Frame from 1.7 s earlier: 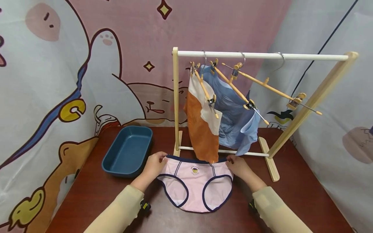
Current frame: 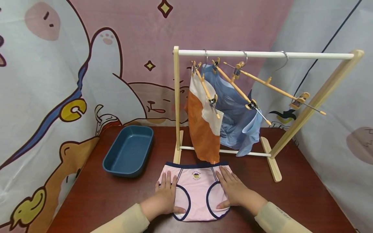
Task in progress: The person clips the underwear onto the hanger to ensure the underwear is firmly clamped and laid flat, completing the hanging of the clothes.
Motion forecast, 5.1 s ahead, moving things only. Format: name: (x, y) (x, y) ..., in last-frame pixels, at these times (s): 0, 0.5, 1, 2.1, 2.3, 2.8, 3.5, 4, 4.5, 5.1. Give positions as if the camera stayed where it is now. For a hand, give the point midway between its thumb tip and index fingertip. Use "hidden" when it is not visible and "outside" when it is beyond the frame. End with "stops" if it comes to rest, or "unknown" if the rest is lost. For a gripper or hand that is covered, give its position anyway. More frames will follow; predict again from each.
wooden clip hanger: (269, 85) (269, 85) (269, 85) (269, 85) (269, 85) (267, 85) (279, 78) (292, 98) (284, 139) (257, 168)
left hand: (185, 194) (185, 195) (184, 193) (180, 128) (181, 124) stops

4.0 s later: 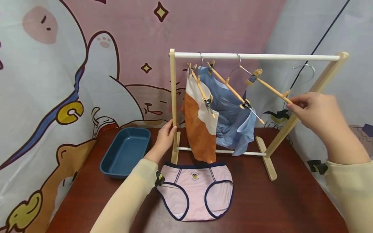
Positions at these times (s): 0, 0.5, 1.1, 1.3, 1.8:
wooden clip hanger: (284, 98) (278, 138) (253, 167) (245, 168) (216, 167)
right hand: (292, 105) (285, 143) (262, 171) (254, 172) (225, 170)

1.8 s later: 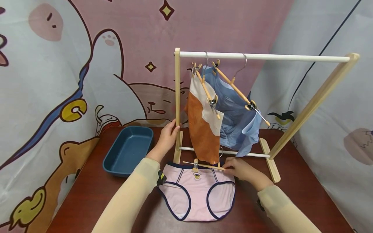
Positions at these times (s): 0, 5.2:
wooden clip hanger: (219, 168) (195, 163)
left hand: (183, 123) (172, 163)

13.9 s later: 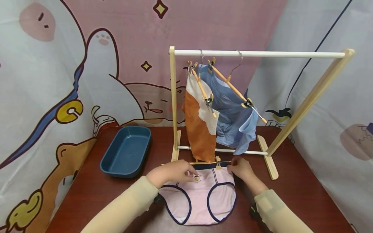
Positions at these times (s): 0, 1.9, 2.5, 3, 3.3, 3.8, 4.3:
pink underwear with navy trim: (198, 194) hidden (233, 196) (255, 190) (263, 183) (278, 157) (292, 125)
wooden clip hanger: (197, 163) hidden (242, 170) (262, 163) (267, 155) (281, 134) (299, 93)
left hand: (200, 177) (178, 112) stops

